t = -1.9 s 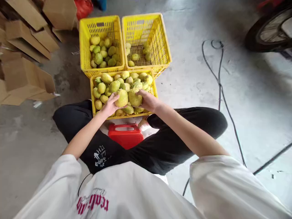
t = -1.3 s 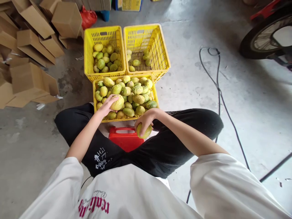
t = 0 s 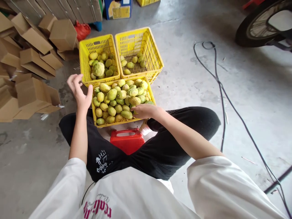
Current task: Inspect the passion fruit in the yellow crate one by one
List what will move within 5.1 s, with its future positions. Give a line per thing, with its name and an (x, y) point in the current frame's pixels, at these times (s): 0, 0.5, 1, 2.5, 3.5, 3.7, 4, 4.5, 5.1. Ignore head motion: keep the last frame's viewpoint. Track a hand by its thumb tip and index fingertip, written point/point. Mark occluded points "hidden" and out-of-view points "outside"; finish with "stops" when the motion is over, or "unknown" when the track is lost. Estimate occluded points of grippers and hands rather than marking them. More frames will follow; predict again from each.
small yellow passion fruit: hidden hidden hidden hidden (111, 120) (111, 120) (111, 120) (112, 113) (113, 118)
left hand: (94, 86)/(87, 75) (120, 119)/(121, 115) (119, 121)/(120, 118) (120, 126)/(120, 122) (123, 125)/(123, 124) (123, 124)/(123, 122) (120, 120)/(119, 121) (113, 118)/(113, 110) (110, 110)/(118, 113)
right hand: (135, 115)/(131, 112) (135, 116)/(133, 113) (137, 122)/(134, 119) (133, 120)/(130, 117) (130, 132)/(129, 120) (131, 130)/(130, 120) (131, 124)/(131, 120) (127, 119)/(126, 112) (125, 109)/(121, 110)

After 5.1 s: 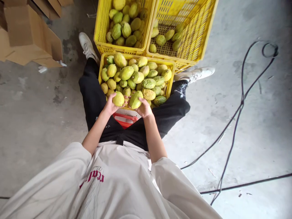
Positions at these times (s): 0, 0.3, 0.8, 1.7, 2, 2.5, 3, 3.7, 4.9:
oval green passion fruit: (136, 100) (137, 104) (139, 105) (141, 104) (139, 102) (139, 103) (140, 104) (137, 103) (139, 102)
left hand: (117, 90)/(124, 95) (114, 96)/(123, 98) (120, 92)/(123, 95) (116, 92)/(123, 92) (118, 91)/(123, 92) (116, 92)/(123, 91) (120, 91)/(122, 93) (117, 92)/(121, 92) (118, 93)/(122, 91)
right hand: (134, 95)/(129, 94) (141, 101)/(135, 101) (139, 99)/(135, 100) (145, 96)/(138, 98) (144, 96)/(138, 99) (142, 96)/(136, 99) (138, 101)/(136, 98) (138, 98)/(135, 100) (140, 98)/(136, 98)

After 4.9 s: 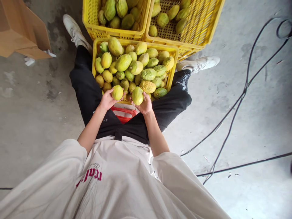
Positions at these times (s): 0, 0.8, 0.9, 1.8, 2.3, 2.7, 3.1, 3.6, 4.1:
left hand: (114, 87)/(119, 84) (112, 83)/(119, 84) (112, 85)/(118, 84) (117, 86)/(120, 87) (115, 86)/(117, 88) (118, 88)/(117, 89) (120, 90)/(117, 89) (119, 95)/(118, 88) (117, 86)/(117, 89)

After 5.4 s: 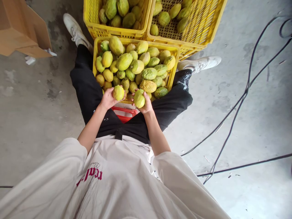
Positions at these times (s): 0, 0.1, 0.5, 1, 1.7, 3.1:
left hand: (115, 87)/(120, 85) (116, 88)/(121, 86) (120, 91)/(121, 85) (119, 86)/(120, 88) (111, 81)/(116, 83) (114, 84)/(116, 86)

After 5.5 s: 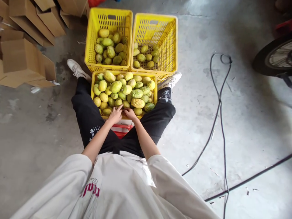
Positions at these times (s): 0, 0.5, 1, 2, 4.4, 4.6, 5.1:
wrinkled yellow passion fruit: (138, 103) (138, 103) (138, 103) (138, 103) hidden (109, 106) (102, 107)
left hand: (122, 117)/(124, 115) (121, 108)/(115, 105) (117, 103)/(116, 104) (115, 98)/(115, 99) unknown
right hand: (124, 111)/(121, 111) (123, 110)/(122, 110) (121, 106)/(124, 111) (124, 104)/(130, 109) (144, 95)/(149, 106) (141, 94)/(147, 106) (115, 106)/(121, 102)

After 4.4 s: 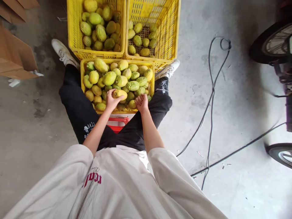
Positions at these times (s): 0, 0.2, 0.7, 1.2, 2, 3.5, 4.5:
wrinkled yellow passion fruit: hidden (102, 101) (95, 103) (98, 100) (98, 100) (101, 99) (103, 101)
pale yellow-green passion fruit: hidden (122, 98) (119, 96) (123, 97) (129, 98) (128, 99) (125, 100)
right hand: (139, 86)/(144, 99) (137, 86)/(143, 98) (109, 99)/(115, 94) unknown

